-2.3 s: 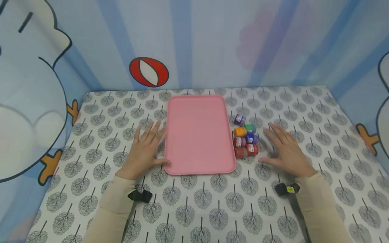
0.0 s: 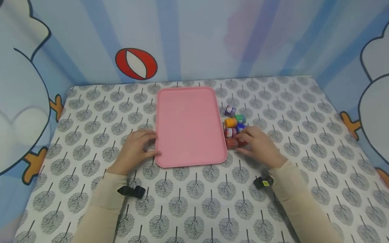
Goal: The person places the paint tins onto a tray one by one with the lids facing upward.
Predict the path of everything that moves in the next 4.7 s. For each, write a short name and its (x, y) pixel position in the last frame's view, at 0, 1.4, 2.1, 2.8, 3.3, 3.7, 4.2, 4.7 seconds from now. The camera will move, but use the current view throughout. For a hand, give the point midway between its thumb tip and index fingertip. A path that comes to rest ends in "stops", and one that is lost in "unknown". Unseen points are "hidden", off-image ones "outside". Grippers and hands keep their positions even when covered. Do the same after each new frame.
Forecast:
brown paint tin: (232, 144) (227, 139) (217, 143) (206, 150) (203, 151) stops
right hand: (232, 143) (227, 139) (214, 142) (203, 148) (199, 150) (197, 149) (201, 146) (214, 139)

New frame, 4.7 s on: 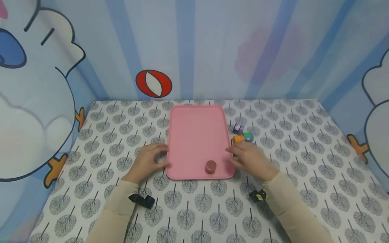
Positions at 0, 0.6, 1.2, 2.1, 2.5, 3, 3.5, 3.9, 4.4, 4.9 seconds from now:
bright red paint tin: hidden hidden (249, 157) (250, 157) (250, 157) (250, 156) (246, 154) (241, 155) (234, 155) (227, 155)
right hand: (223, 153) (239, 151) (246, 152) (247, 155) (246, 155) (248, 153) (243, 152) (237, 152) (229, 152) (223, 153)

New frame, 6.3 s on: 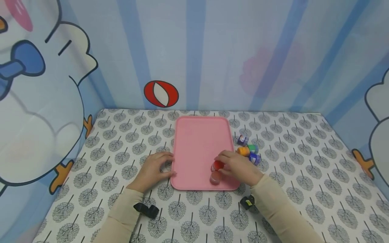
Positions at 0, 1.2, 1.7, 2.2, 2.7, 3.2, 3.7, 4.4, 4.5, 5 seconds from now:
right hand: (215, 163) (213, 163) (216, 161) (220, 160) (226, 159) (231, 158) (235, 158) (241, 158) stops

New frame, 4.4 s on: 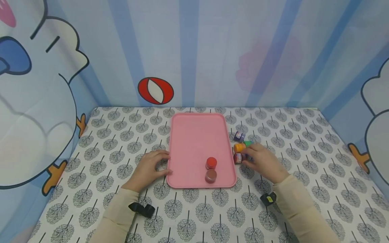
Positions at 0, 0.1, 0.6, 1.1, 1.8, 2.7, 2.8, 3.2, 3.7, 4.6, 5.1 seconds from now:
dark crimson paint tin: (238, 159) (238, 159) (238, 158) (238, 158) (239, 157) (242, 154) (241, 154) (239, 153) (232, 153) (221, 153) (216, 153)
right hand: (237, 155) (237, 155) (237, 156) (236, 155) (236, 154) (236, 152) (236, 151) (233, 151) (227, 150) (217, 150) (212, 150)

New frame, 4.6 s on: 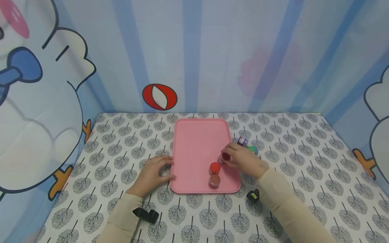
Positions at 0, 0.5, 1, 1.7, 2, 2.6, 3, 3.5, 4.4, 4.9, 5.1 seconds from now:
dark crimson paint tin: (224, 158) (219, 157) (215, 157) stops
right hand: (221, 155) (215, 154) (212, 155) (212, 156) (213, 155) (224, 151) (228, 151) (236, 151) (248, 155) (251, 157) (252, 158)

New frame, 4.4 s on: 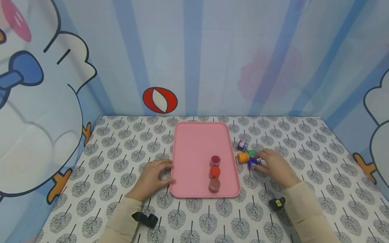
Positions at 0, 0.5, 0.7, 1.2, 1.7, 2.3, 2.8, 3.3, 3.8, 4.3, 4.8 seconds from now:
blue paint tin: (253, 163) (255, 164) (255, 164) (255, 164) (255, 164) (257, 163) (254, 161) (246, 159) (240, 157) (232, 155) (229, 153)
right hand: (248, 158) (251, 160) (252, 161) (252, 162) (252, 162) (251, 160) (248, 157) (241, 156) (236, 154) (228, 151) (225, 150)

